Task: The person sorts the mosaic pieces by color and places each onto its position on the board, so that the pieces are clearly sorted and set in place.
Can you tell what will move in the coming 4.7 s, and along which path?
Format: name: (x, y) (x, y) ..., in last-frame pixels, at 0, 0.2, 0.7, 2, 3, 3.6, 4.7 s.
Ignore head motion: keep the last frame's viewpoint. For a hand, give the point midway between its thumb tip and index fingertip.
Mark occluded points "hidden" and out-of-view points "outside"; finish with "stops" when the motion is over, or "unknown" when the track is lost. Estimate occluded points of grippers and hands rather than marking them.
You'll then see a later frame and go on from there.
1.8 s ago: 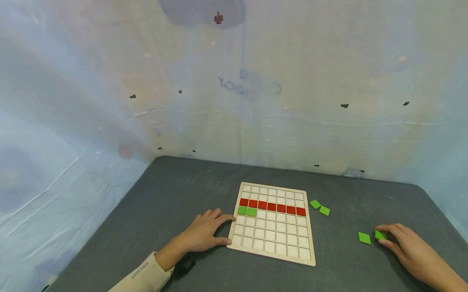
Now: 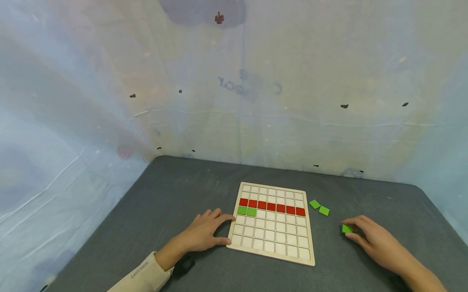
green square mosaic tile: (347, 229) (342, 228) (328, 224) (309, 222) (289, 214) (274, 209) (262, 212)
right hand: (341, 231) (335, 229) (323, 226) (304, 226) (283, 218) (269, 213) (256, 217)

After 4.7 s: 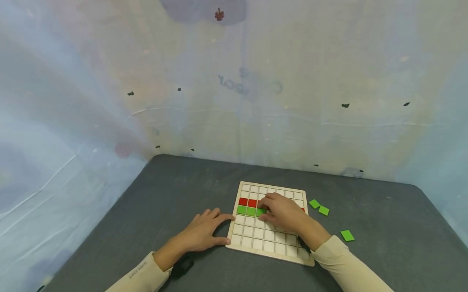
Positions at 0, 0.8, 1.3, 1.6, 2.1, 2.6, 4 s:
right hand: (255, 216) (255, 217) (263, 218) (273, 220) (291, 230) (316, 233) (346, 245)

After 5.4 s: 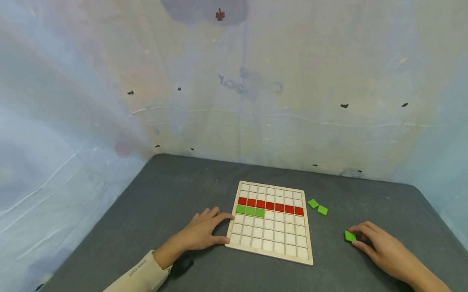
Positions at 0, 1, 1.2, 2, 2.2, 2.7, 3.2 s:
green square mosaic tile: (350, 236) (338, 234) (335, 232) (317, 227) (313, 226) (300, 222) (295, 220)
right hand: (347, 240) (335, 238) (331, 237) (313, 231) (309, 229) (297, 226) (293, 224)

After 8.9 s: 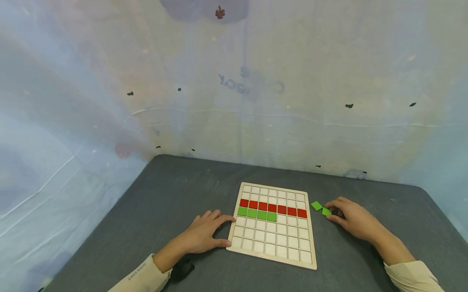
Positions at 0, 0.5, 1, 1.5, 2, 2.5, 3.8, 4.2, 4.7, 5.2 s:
green square mosaic tile: (327, 212) (330, 210) (331, 211) (333, 211) (334, 213) (331, 214) (318, 215) (315, 215) (307, 215) (301, 217)
right hand: (323, 214) (326, 212) (329, 213) (329, 213) (330, 216) (326, 218) (313, 217) (310, 217) (302, 218) (297, 219)

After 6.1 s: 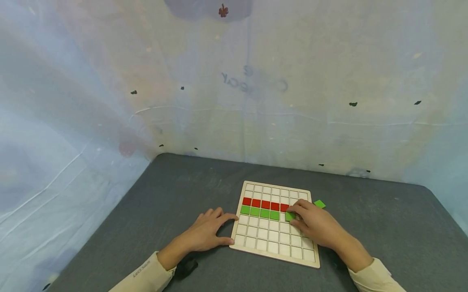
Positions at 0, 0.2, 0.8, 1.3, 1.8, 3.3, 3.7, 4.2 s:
right hand: (286, 219) (283, 219) (280, 219) (280, 219) (280, 220) (315, 207) stops

